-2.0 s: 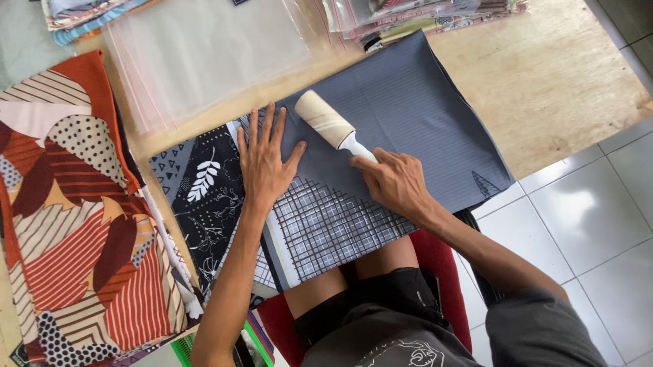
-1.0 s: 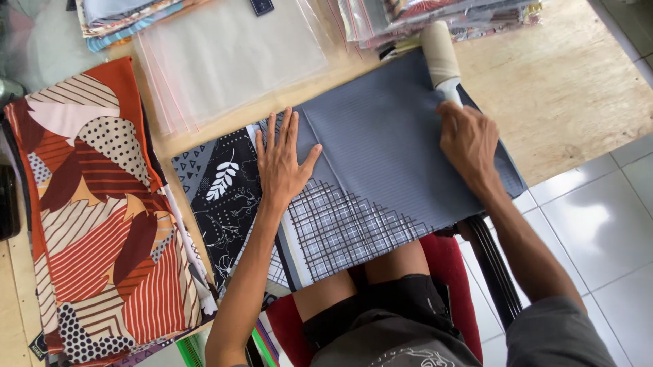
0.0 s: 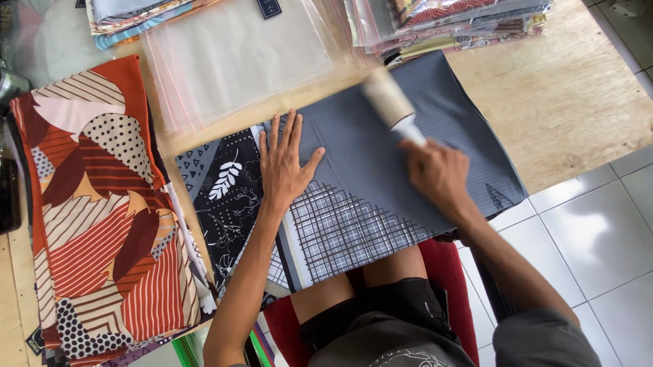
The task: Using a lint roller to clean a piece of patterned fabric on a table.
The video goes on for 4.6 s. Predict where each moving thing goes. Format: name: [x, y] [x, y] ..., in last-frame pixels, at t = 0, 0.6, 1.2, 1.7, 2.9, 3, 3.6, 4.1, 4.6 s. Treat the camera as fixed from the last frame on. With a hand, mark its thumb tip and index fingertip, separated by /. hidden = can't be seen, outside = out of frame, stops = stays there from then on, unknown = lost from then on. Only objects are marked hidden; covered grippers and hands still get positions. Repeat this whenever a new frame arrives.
white lint roller: [394, 107] [377, 117] [381, 119] [354, 141] [357, 124] [382, 109] [412, 97] [398, 100] [360, 122]
right hand: [409, 150]/[403, 148] [401, 156]/[393, 157] [404, 162]/[394, 163] [387, 179]/[381, 183] [388, 162]/[381, 164] [401, 153]/[392, 151] [421, 146]/[413, 143] [412, 148]/[406, 144] [392, 160]/[382, 159]

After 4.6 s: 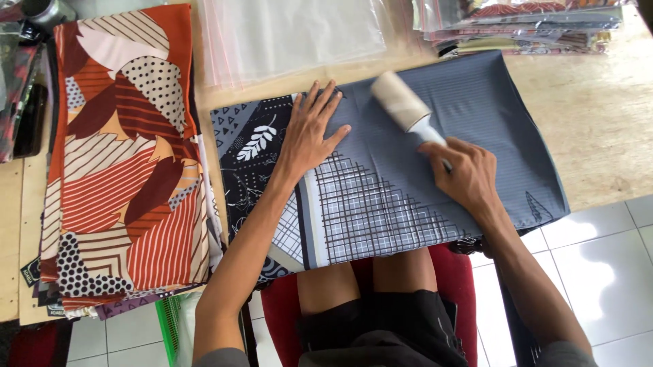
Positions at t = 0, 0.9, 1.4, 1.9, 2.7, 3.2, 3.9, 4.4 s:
white lint roller: [407, 108] [466, 87] [508, 83] [448, 107] [500, 92] [504, 96] [445, 108] [508, 86]
left hand: [351, 127]/[343, 93] [349, 127]/[342, 93] [346, 127]/[339, 92] [342, 123]/[341, 92] [341, 124]/[336, 92] [344, 125]/[336, 108] [329, 122]/[328, 108] [330, 122]/[330, 109]
right hand: [433, 152]/[423, 150] [467, 138]/[455, 135] [501, 134]/[489, 124] [457, 162]/[451, 157] [506, 142]/[489, 136] [510, 146]/[497, 140] [476, 155]/[456, 152] [504, 139]/[489, 143]

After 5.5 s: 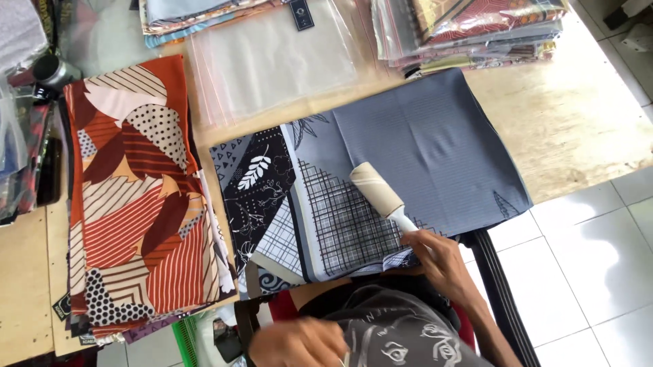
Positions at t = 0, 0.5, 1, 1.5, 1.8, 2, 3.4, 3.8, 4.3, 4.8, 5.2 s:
white lint roller: [383, 197] [470, 171] [456, 170] [467, 166] [445, 137] [383, 152] [318, 227] [255, 238] [236, 241] [241, 230] [270, 216]
left hand: [347, 313]/[336, 311] [311, 223]/[295, 201] [302, 217]/[277, 196] [287, 213]/[264, 194] [318, 184]/[289, 156] [335, 153]/[322, 123] [331, 268]/[323, 264] [282, 271]/[266, 268] [262, 270]/[249, 267] [260, 261]/[253, 255] [289, 255]/[280, 249]
right hand: [414, 242]/[402, 245] [480, 228]/[466, 223] [468, 233]/[456, 221] [478, 224]/[465, 216] [452, 199]/[436, 197] [391, 201]/[389, 199] [289, 162]/[270, 153] [290, 155]/[273, 150] [290, 154]/[272, 151] [300, 141]/[293, 146] [292, 145]/[299, 135]

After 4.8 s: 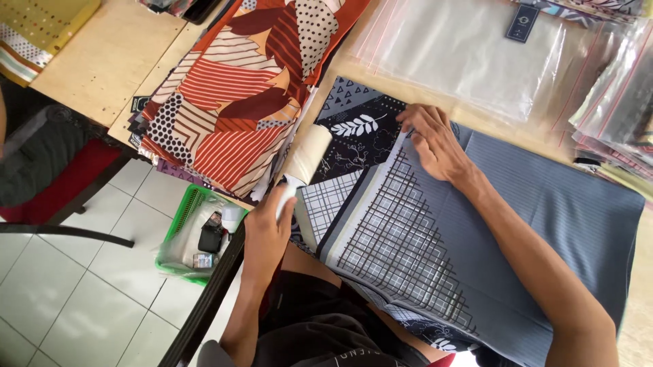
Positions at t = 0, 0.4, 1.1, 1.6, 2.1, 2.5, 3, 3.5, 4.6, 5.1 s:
white lint roller: [302, 163] [334, 174] [309, 149] [318, 146] [338, 172] [367, 217] [353, 211] [322, 183] [324, 172] [315, 162]
left hand: [295, 201]/[293, 191] [321, 218]/[317, 207] [302, 185]/[301, 174] [312, 184]/[310, 173] [327, 214]/[323, 196] [343, 259]/[345, 241] [336, 256]/[334, 240] [308, 229]/[302, 215] [312, 216]/[307, 198] [304, 202]/[302, 185]
right hand: [414, 134]/[403, 133] [403, 132]/[418, 130] [400, 139]/[407, 137] [403, 137]/[406, 137] [401, 137]/[409, 141] [402, 136]/[409, 141] [401, 138]/[409, 141] [402, 134]/[409, 140] [403, 135]/[426, 155] [404, 136]/[428, 156]

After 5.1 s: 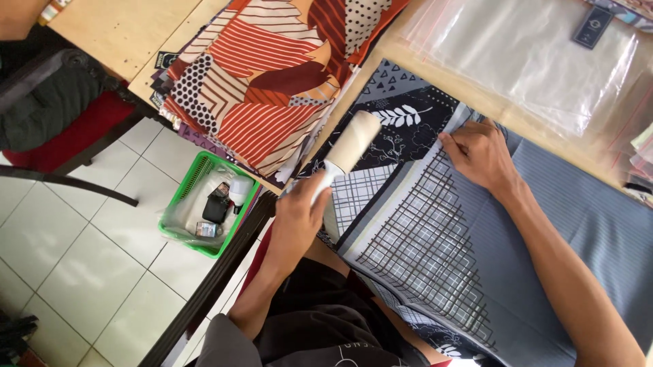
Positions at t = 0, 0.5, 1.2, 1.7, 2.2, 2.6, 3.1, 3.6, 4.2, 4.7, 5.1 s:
white lint roller: [348, 150] [372, 154] [362, 138] [373, 142] [375, 130] [408, 169] [424, 166] [438, 133] [440, 136] [405, 133] [401, 168]
left hand: [330, 191]/[330, 173] [349, 193]/[348, 174] [342, 183]/[341, 159] [347, 188]/[353, 165] [351, 176]/[355, 154] [370, 211]/[381, 188] [387, 203]/[396, 185] [401, 176]/[405, 160] [408, 186]/[409, 159] [374, 187]/[376, 158] [372, 217]/[376, 184]
right hand: [444, 134]/[467, 159] [459, 120]/[481, 155] [463, 117]/[484, 152] [464, 118]/[482, 155] [464, 117]/[482, 154] [467, 116]/[483, 154] [470, 114]/[483, 153] [527, 101]/[510, 137] [554, 90]/[551, 131] [543, 93]/[548, 132] [543, 93]/[549, 133]

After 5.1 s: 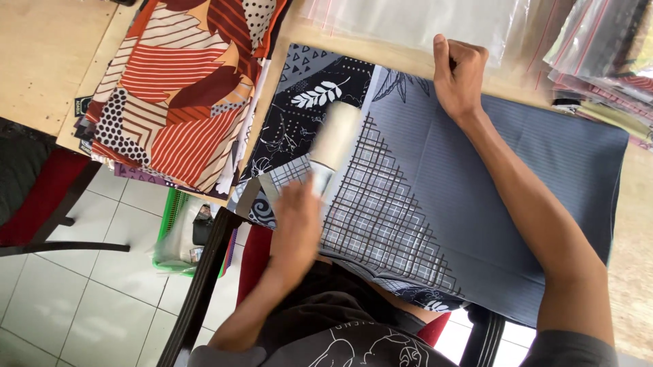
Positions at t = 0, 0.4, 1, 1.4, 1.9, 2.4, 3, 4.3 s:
white lint roller: [332, 145] [355, 184] [335, 186] [254, 152] [264, 158] [327, 175] [339, 177] [322, 170]
left hand: [319, 199]/[312, 167] [332, 236]/[334, 213] [316, 242]/[316, 209] [251, 202]/[247, 183] [260, 211]/[255, 189] [308, 232]/[303, 202] [320, 235]/[317, 201] [306, 228]/[300, 191]
right hand: [441, 34]/[459, 71] [436, 36]/[456, 71] [429, 40]/[450, 73] [425, 42]/[446, 76] [423, 45]/[445, 78] [421, 48]/[444, 80] [422, 47]/[444, 79] [416, 50]/[440, 81]

